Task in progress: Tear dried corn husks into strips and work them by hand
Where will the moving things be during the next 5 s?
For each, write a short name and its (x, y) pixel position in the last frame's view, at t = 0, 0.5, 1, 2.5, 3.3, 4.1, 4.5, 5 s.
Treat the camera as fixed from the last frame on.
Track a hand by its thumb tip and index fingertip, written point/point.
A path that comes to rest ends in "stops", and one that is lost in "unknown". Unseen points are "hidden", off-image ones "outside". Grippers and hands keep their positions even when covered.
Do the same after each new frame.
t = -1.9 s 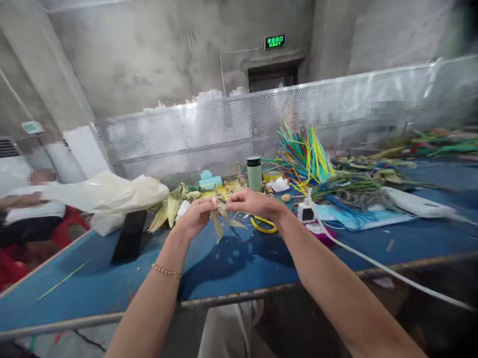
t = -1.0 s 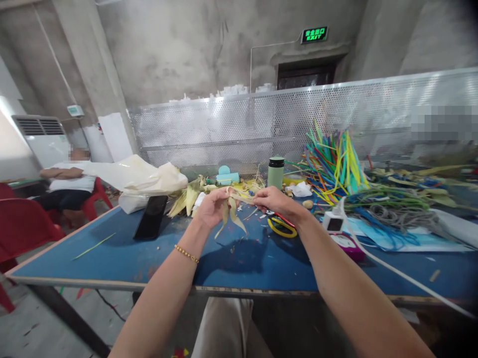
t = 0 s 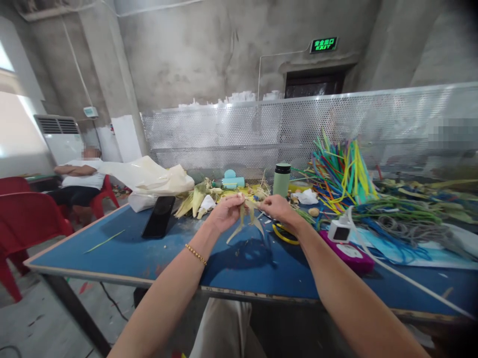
left hand: (246, 200)/(243, 201) (250, 203)/(246, 204) (251, 205)/(247, 207) (252, 206)/(251, 205) (253, 209)/(251, 206) (252, 207)/(251, 204) (255, 207)/(252, 206) (246, 206)/(245, 210)
right hand: (258, 206)/(264, 212) (248, 203)/(251, 208) (251, 202)/(253, 207) (248, 201)/(250, 201) (253, 192)/(262, 196) (252, 193)/(257, 196) (253, 192)/(259, 197) (244, 200)/(246, 203)

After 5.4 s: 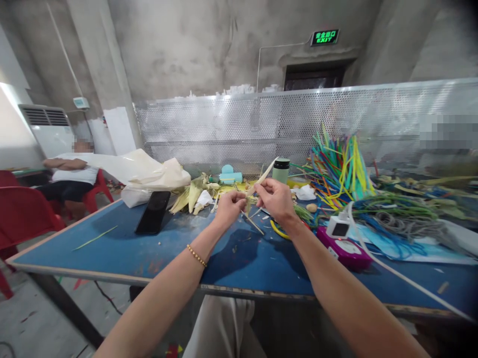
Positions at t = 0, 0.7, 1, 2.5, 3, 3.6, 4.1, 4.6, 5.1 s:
knotted dried corn husk strips: (251, 201) (249, 199) (245, 192) (250, 202) (251, 203) (253, 203) (252, 204) (249, 202) (244, 201)
left hand: (247, 202)/(247, 201) (247, 201)/(246, 201) (246, 193)/(242, 190) (250, 195)/(246, 193) (251, 196)/(247, 198) (252, 199)/(249, 199) (257, 207)/(253, 210) (247, 193)/(246, 200) (240, 190)/(239, 193)
right hand: (253, 184)/(255, 192) (248, 191)/(249, 192) (255, 188)/(249, 185) (247, 190)/(248, 198) (248, 192)/(249, 196) (255, 188)/(254, 190) (249, 197)/(255, 206) (249, 194)/(256, 204) (246, 197)/(252, 205)

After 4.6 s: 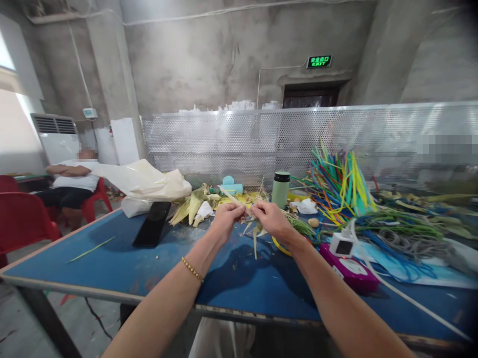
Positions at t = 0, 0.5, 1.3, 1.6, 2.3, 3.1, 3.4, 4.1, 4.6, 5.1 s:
knotted dried corn husk strips: (250, 216) (245, 214) (239, 217) (239, 217) (240, 216) (250, 219) (244, 217) (242, 215) (236, 210) (234, 208)
left hand: (248, 206)/(247, 213) (241, 203)/(241, 206) (225, 199)/(220, 204) (222, 196)/(220, 199) (218, 195)/(221, 198) (258, 217)/(256, 225) (248, 207)/(248, 212) (246, 207)/(246, 209) (237, 201)/(236, 202) (232, 198)/(232, 199)
right hand: (250, 208)/(258, 218) (248, 210)/(253, 219) (244, 217)/(247, 223) (245, 216)/(248, 223) (247, 215)/(250, 223) (253, 202)/(252, 208) (248, 205)/(254, 218) (246, 210)/(252, 216) (250, 215)/(261, 223) (250, 219)/(257, 223)

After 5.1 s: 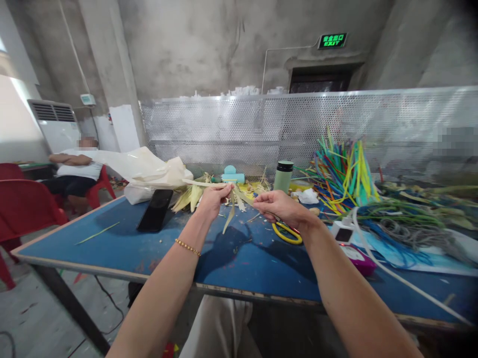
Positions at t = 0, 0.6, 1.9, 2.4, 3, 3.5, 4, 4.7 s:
knotted dried corn husk strips: (236, 196) (238, 198) (232, 195) (240, 199) (231, 197) (248, 207) (253, 209) (256, 215)
left hand: (234, 186)/(234, 187) (239, 190)/(239, 191) (228, 181)/(225, 181) (245, 193)/(243, 192) (229, 182)/(227, 182) (252, 198)/(250, 203) (258, 207)/(260, 210) (262, 214)/(262, 217)
right hand: (252, 206)/(258, 210) (253, 212)/(261, 215) (256, 211)/(262, 215) (240, 202)/(243, 211) (235, 222)/(242, 230) (249, 190)/(241, 204) (260, 186)/(259, 189) (277, 178)/(280, 178)

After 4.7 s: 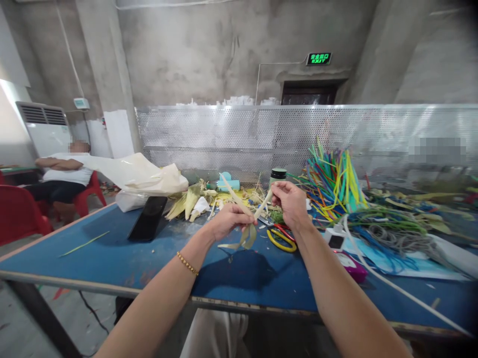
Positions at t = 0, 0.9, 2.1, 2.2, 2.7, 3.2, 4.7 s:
knotted dried corn husk strips: (250, 223) (248, 225) (241, 220) (239, 218) (241, 217) (244, 219) (248, 226)
left hand: (256, 221)/(257, 224) (253, 222)/(253, 225) (244, 221)/(257, 204) (241, 216)/(253, 200) (243, 217)/(250, 195) (248, 217)/(254, 194) (256, 224)/(251, 231)
right hand: (270, 186)/(273, 186) (271, 183)/(274, 188) (255, 189)/(254, 199) (256, 189)/(251, 205) (243, 201)/(246, 207) (263, 186)/(262, 192) (253, 197)/(249, 205)

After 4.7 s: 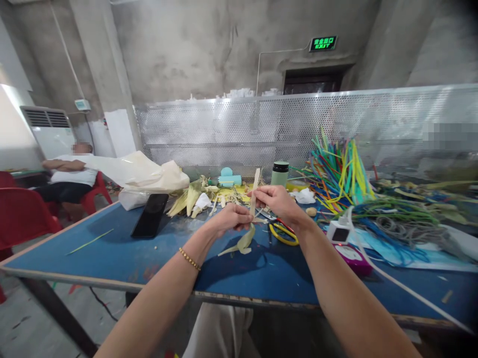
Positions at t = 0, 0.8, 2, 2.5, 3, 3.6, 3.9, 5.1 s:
knotted dried corn husk strips: (249, 221) (249, 223) (244, 213) (246, 206) stops
left hand: (257, 219)/(253, 226) (255, 224)/(251, 227) (246, 205)/(245, 212) (244, 204)/(241, 205) (241, 203)/(241, 202) (240, 205)/(240, 203) (242, 199)/(241, 201) (241, 198)/(238, 200)
right hand: (253, 192)/(250, 200) (256, 195)/(251, 192) (247, 192)/(244, 191) (244, 199)/(238, 197) (244, 199)/(238, 198) (244, 200)/(239, 201) (245, 200)/(240, 200) (243, 202)/(247, 208)

